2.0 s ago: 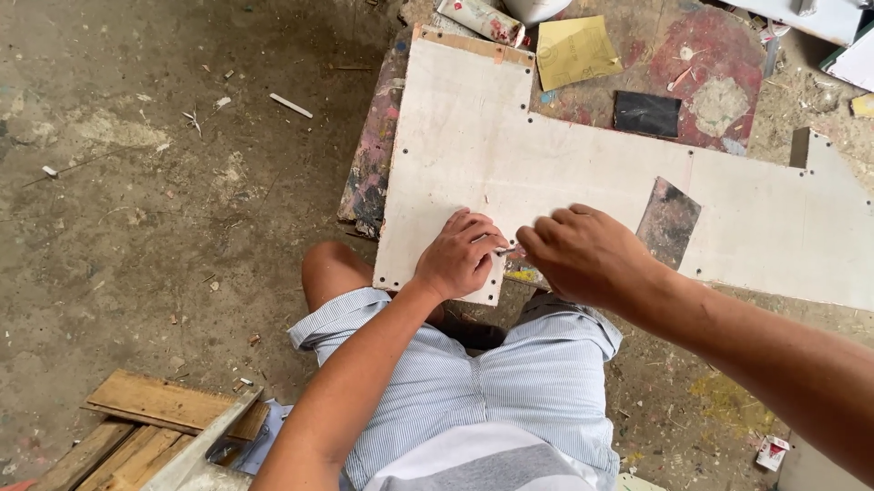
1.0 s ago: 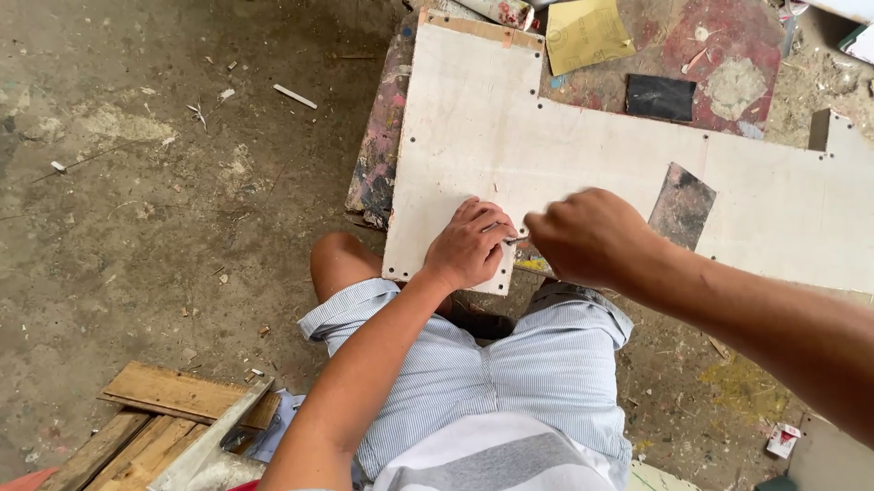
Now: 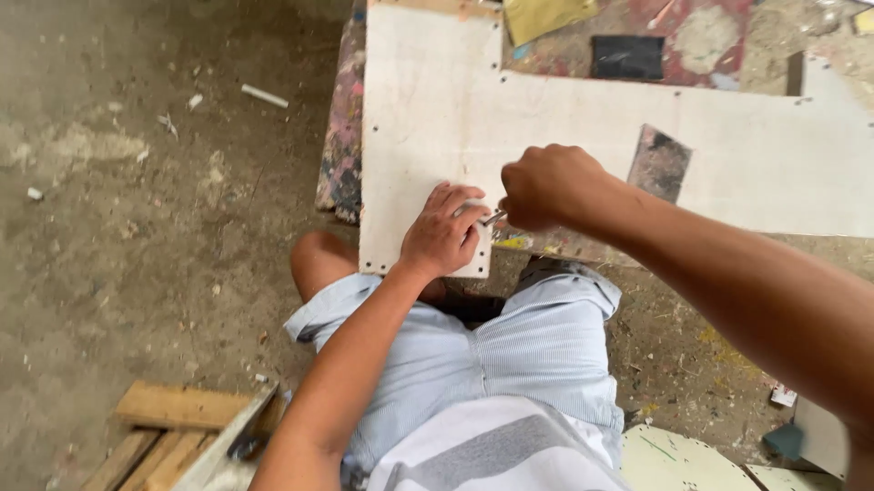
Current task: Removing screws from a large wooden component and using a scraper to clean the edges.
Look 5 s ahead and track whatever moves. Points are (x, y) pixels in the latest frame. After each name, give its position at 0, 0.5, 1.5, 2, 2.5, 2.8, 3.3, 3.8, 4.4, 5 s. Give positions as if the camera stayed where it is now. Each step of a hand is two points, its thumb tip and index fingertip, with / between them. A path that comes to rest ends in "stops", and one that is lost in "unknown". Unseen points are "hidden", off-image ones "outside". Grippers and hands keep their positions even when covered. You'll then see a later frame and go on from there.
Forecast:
red-handled screwdriver: (503, 213) (510, 200) hidden hidden (633, 356) (528, 298) hidden hidden (566, 238) (536, 226)
left hand: (472, 229)/(485, 217) (472, 229)/(479, 216) (478, 268)/(493, 228) (475, 262)/(489, 220) (478, 268)/(492, 225) (483, 262)/(494, 222) (482, 262)/(486, 218) (481, 260)/(487, 222) (478, 243)/(471, 228) (475, 241)/(491, 228)
right hand: (521, 214)/(528, 211) (503, 183)/(519, 183) (551, 411)/(548, 407) (558, 413)/(557, 408) (631, 368)/(630, 358) (544, 309)/(529, 300) (459, 263)/(457, 263) (477, 299)/(477, 298) (575, 253)/(560, 237) (547, 230)/(541, 229)

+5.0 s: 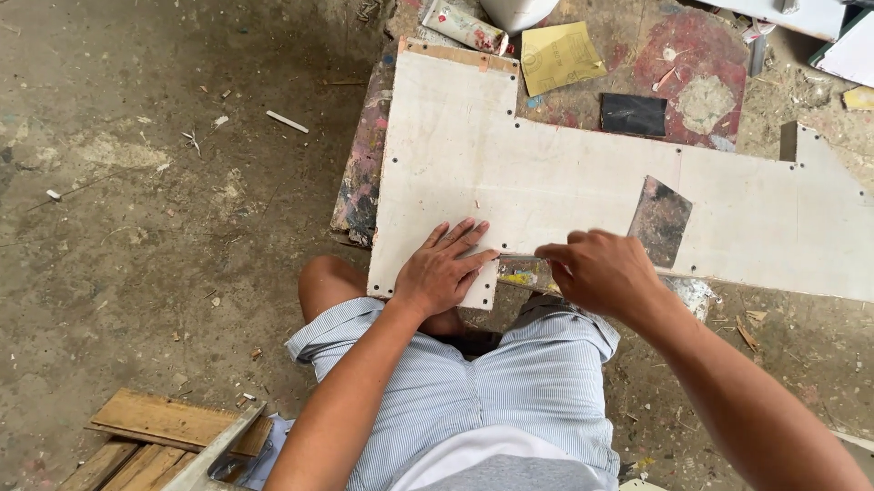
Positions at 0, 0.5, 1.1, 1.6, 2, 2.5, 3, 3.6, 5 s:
large white wooden numeral 1: (606, 199) (606, 199) (606, 199) (606, 199) (606, 199) (600, 198) (593, 184) (593, 171) (591, 166)
red-handled screwdriver: (542, 256) (524, 248) (541, 242) (559, 235) (574, 230) (764, 268) (756, 226) (770, 217) (552, 264)
left hand: (480, 267)/(497, 255) (481, 266)/(493, 254) (500, 260)/(496, 244) (499, 261)/(495, 251) (503, 282)/(499, 241) (491, 319)/(498, 237) (493, 316)/(497, 259) (490, 293)/(496, 251) (388, 269)/(375, 261)
right hand: (553, 261)/(546, 259) (546, 253)/(533, 255) (515, 247)/(513, 250) (517, 251)/(512, 252) (585, 241)/(594, 241) (773, 272)/(760, 277) (767, 230)/(751, 236) (781, 218)/(760, 228) (544, 279)/(559, 263)

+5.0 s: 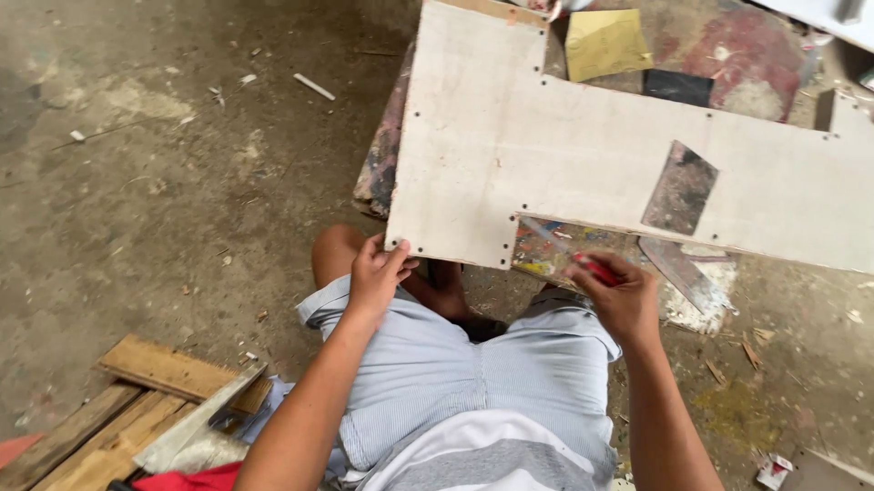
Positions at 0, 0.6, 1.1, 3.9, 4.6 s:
large white wooden numeral 1: (625, 160) (632, 162) (594, 181) (547, 182) (557, 190)
red-handled screwdriver: (574, 255) (819, 271) (769, 318) (734, 129) (716, 129)
stained rectangular metal scraper: (680, 188) (680, 188) (680, 188) (720, 116) (699, 114)
left hand: (407, 242)/(394, 234) (383, 234)/(394, 229) (309, 207)/(332, 210) unknown
right hand: (564, 269)/(581, 254) (825, 263)/(797, 273) (767, 312)/(755, 321) (758, 134)/(753, 162) (864, 295)/(870, 315)

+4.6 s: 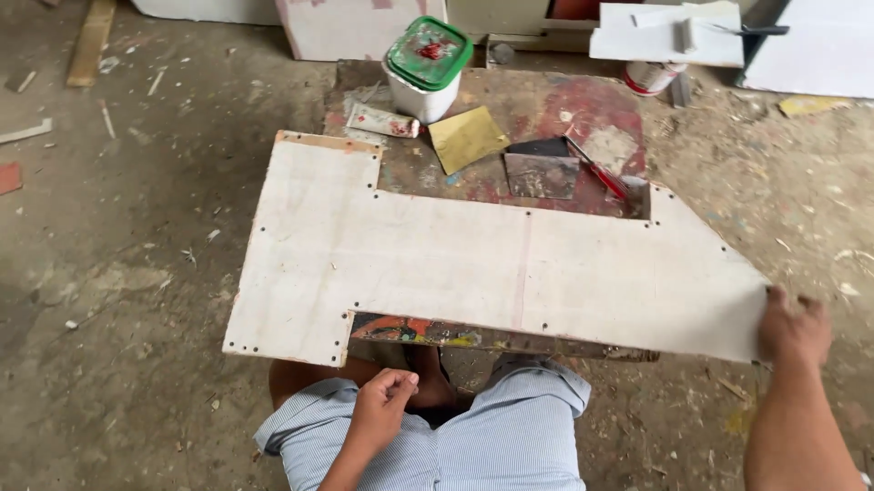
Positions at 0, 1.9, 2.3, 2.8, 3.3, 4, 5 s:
large white wooden numeral 1: (471, 265) (653, 220) (644, 207) (618, 183) (548, 153) (522, 174) (516, 185)
red-handled screwdriver: (594, 166) (594, 166) (594, 166) (594, 166) (594, 166) (594, 187) (568, 215)
left hand: (416, 378)/(419, 390) (619, 264)/(599, 229) (599, 248)/(569, 221) (489, 317)/(526, 339) (286, 315)/(292, 309) (308, 339)/(321, 325) (360, 349)/(347, 315)

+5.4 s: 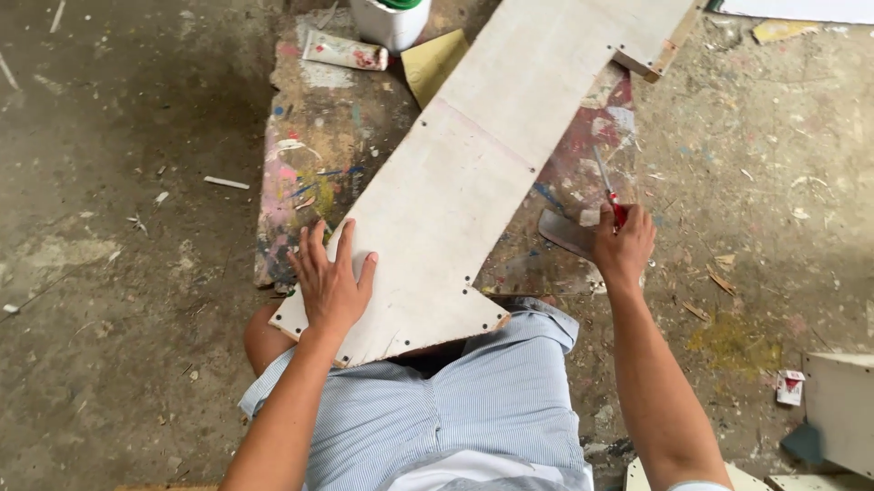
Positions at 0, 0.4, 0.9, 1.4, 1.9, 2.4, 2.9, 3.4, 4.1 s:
large white wooden numeral 1: (497, 120) (498, 121) (508, 76) (521, 62) (513, 73) (514, 81) (504, 113) (497, 119) (497, 119)
red-handled screwdriver: (610, 195) (589, 207) stops
stained rectangular metal scraper: hidden hidden hidden hidden hidden hidden (654, 233) (558, 185) (552, 196)
left hand: (374, 262)/(350, 227) (416, 344)/(449, 305) (377, 313)/(449, 243) (389, 336)/(452, 272) (407, 341)/(458, 293) (413, 347)/(459, 301) (408, 345)/(452, 318) (449, 346)/(440, 285) (423, 279)/(407, 237)
right hand: (603, 206)/(618, 214) (587, 222)/(608, 215) (586, 226)/(595, 217) (503, 169)/(521, 127) (468, 268)/(479, 231) (527, 276)/(515, 261) (661, 204)/(670, 187) (540, 162)/(562, 144) (536, 176)/(554, 159)

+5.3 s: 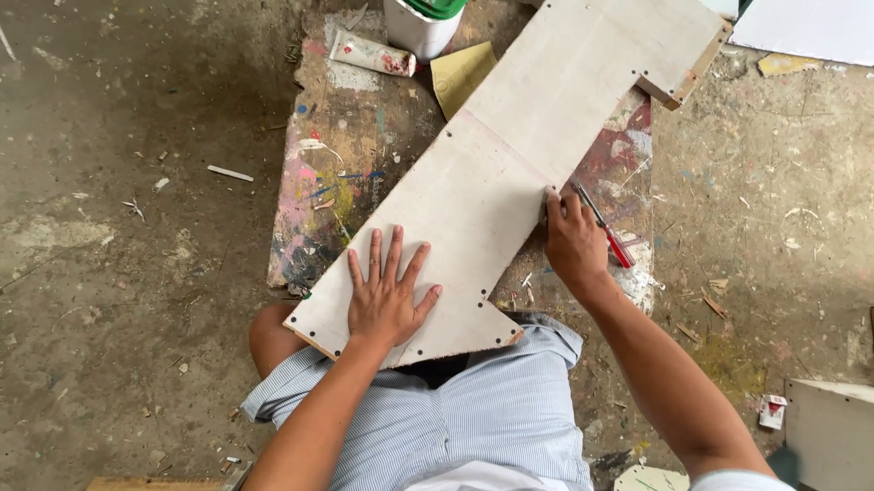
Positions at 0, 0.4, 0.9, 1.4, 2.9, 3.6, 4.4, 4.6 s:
stained rectangular metal scraper: (549, 213) (545, 223) (617, 278) (626, 283) (590, 296) (526, 374) (423, 371) (426, 373)
left hand: (439, 289)/(426, 245) (439, 288)/(426, 244) (444, 353)/(435, 307) (290, 345)/(257, 320) (376, 365)/(372, 358) (353, 356)/(361, 350) (365, 357)/(361, 349) (365, 356)/(361, 351)
right hand: (555, 226)/(554, 204) (553, 232)/(551, 214) (623, 286)/(616, 277) (617, 273)/(636, 251) (584, 283)/(590, 249) (467, 322)/(470, 320) (384, 362)/(380, 345) (383, 363)/(376, 349)

